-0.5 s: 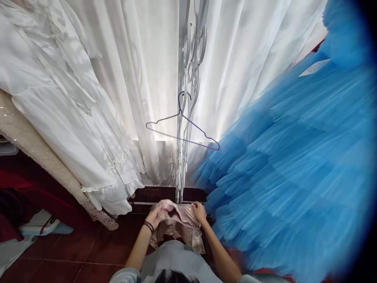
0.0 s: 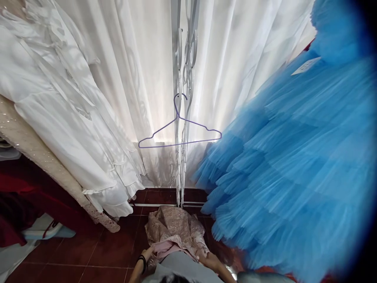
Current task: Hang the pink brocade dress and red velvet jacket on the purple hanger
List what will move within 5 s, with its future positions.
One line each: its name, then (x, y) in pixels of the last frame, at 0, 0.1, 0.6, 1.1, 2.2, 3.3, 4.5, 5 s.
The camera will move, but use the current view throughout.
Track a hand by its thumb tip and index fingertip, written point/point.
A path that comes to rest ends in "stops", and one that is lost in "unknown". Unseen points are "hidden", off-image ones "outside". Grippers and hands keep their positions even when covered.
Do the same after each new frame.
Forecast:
pink brocade dress: (177, 220) (177, 220) (177, 218) (177, 201) (179, 184) (190, 174) (182, 175) (182, 175)

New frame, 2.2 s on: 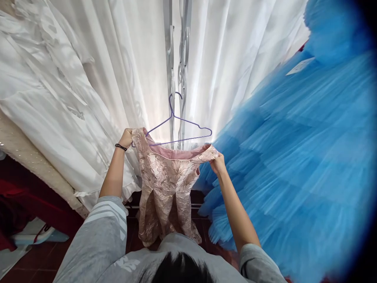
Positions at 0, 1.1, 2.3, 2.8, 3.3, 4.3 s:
pink brocade dress: (170, 185) (182, 175) (173, 175) stops
red velvet jacket: hidden hidden hidden hidden (180, 218) (190, 199)
left hand: (144, 135)/(143, 133) (150, 139)/(149, 141) (123, 144)/(129, 140) unknown
right hand: (207, 151)/(206, 147) (220, 128)/(216, 125) (216, 156)/(220, 147) unknown

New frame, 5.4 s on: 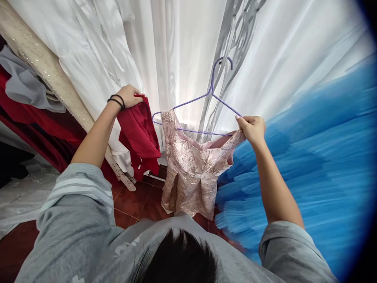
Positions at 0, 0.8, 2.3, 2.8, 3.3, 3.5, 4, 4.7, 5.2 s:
pink brocade dress: (194, 169) (206, 166) stops
red velvet jacket: hidden (176, 128) (177, 136) (172, 137) (184, 136) (191, 137) (186, 136) (198, 129) (206, 135)
purple hanger: (207, 112) (211, 109) (209, 111) (208, 110) (208, 108) (209, 108) (210, 107) (212, 106) (211, 102)

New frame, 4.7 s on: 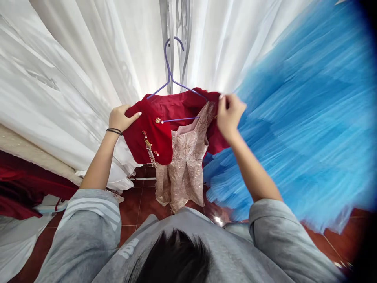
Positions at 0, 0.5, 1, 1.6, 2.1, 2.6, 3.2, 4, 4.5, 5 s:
red velvet jacket: (168, 122) (177, 126) (173, 127) (178, 129) (175, 130) (178, 128) (173, 130) (173, 126) (173, 113) (178, 119)
left hand: (139, 113)/(131, 115) (137, 115)/(132, 113) (142, 118)/(138, 106) (162, 117)/(164, 118) (150, 120)/(151, 123) (174, 136)/(172, 133) (142, 115)/(133, 102) (158, 111)/(137, 96) (111, 105)/(113, 102) (126, 113)/(135, 115)
right hand: (220, 97)/(216, 106) (182, 127)/(178, 128) (176, 132)/(177, 126) (163, 135)/(164, 119) (208, 119)/(220, 104) (217, 108)/(215, 107) (209, 100)/(209, 95) (178, 110)/(200, 87) (219, 94)/(220, 99) (218, 103)/(213, 99)

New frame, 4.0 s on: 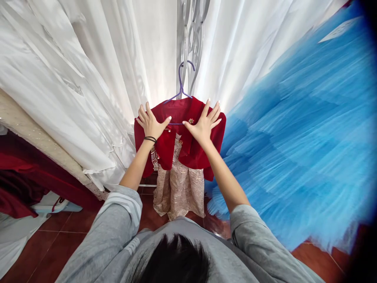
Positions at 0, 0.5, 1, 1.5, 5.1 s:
pink brocade dress: (178, 181) (178, 181) (178, 181) (180, 166) (169, 207)
red velvet jacket: (180, 132) (180, 121) (184, 125) (184, 123) (190, 209)
left hand: (167, 118)/(150, 104) (126, 111)/(128, 108) (138, 118)/(145, 121) (141, 111)/(144, 115) unknown
right hand: (186, 118)/(206, 99) (223, 107)/(223, 111) (222, 114)/(217, 110) (222, 113)/(219, 118) (193, 192)/(197, 198)

